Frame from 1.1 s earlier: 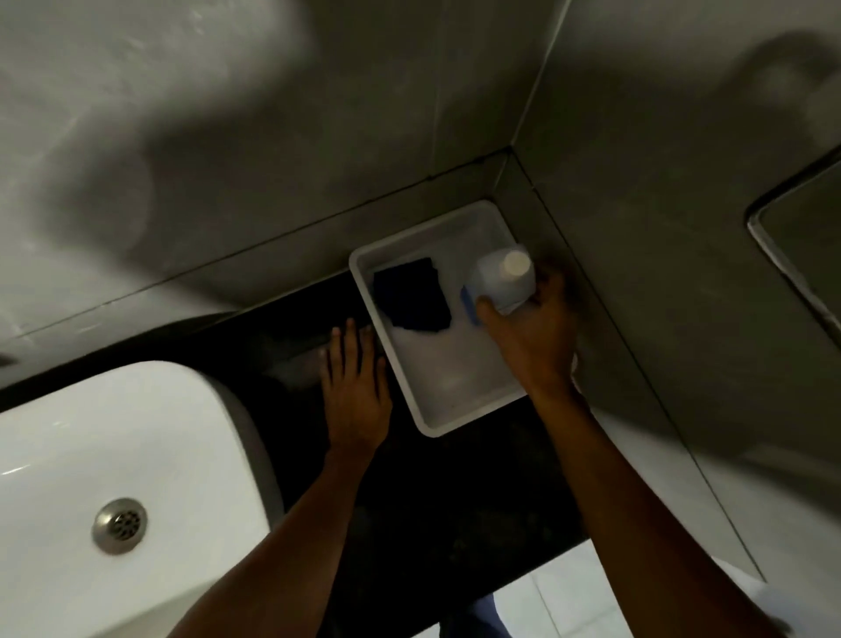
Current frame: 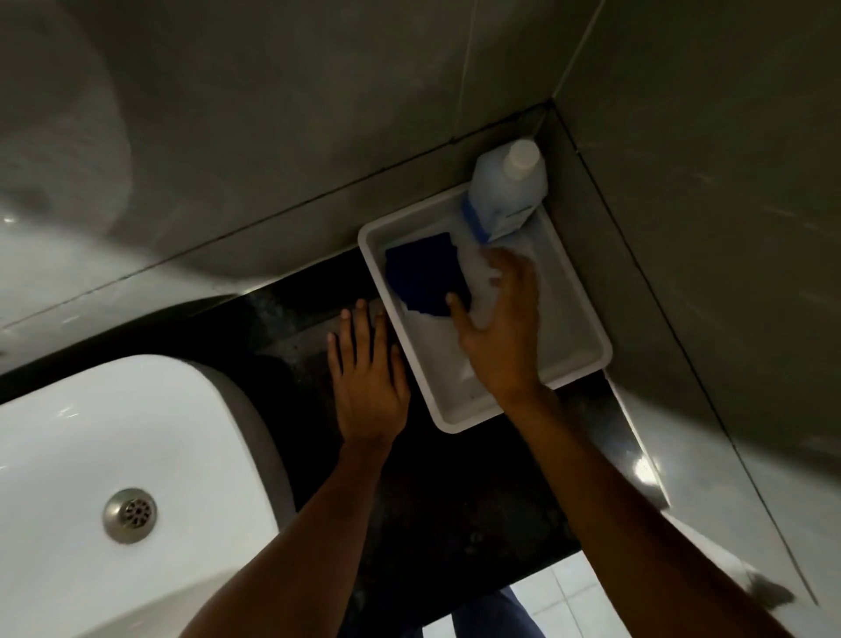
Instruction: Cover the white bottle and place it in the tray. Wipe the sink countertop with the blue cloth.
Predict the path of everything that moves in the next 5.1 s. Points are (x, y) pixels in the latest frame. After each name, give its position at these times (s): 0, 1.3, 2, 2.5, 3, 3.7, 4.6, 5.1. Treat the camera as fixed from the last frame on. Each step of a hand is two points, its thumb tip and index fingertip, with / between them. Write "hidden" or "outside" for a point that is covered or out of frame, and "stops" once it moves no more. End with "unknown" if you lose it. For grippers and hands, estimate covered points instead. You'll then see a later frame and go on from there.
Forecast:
blue cloth: (426, 274) (414, 557) outside outside outside outside (313, 605) (368, 581)
left hand: (387, 348)/(370, 311) (356, 629)/(335, 579) outside/(187, 632) outside outside outside outside outside/(281, 613)
right hand: (449, 297)/(486, 250) (430, 583)/(417, 536) outside outside/(221, 621) outside/(205, 630) outside (323, 634)/(303, 597) (372, 599)/(361, 568)

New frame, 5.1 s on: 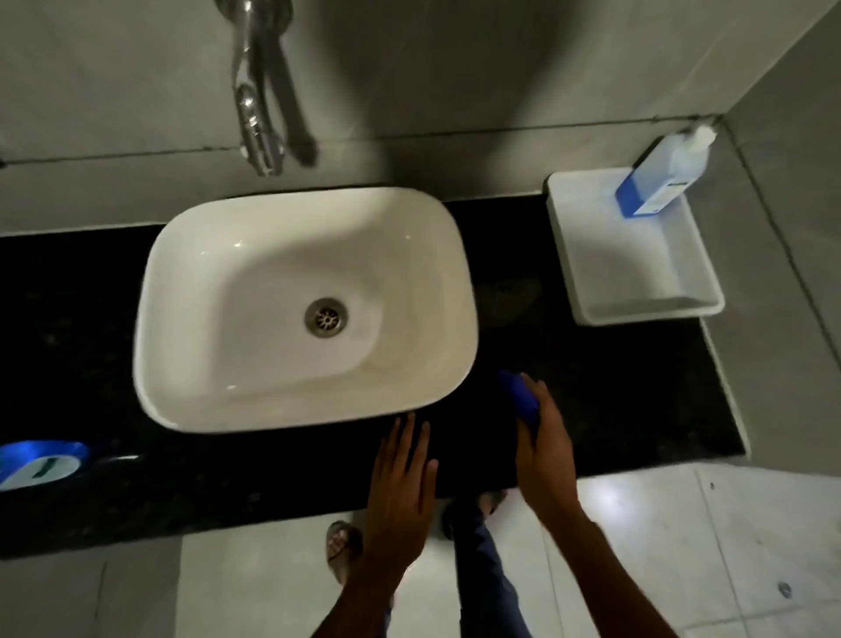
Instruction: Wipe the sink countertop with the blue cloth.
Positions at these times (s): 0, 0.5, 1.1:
blue cloth: (520, 397) (600, 249) (574, 212)
left hand: (429, 463)/(422, 426) (533, 302)/(518, 274) (526, 287)/(509, 265)
right hand: (516, 417)/(528, 375) (601, 267)/(608, 236) (575, 230)/(574, 202)

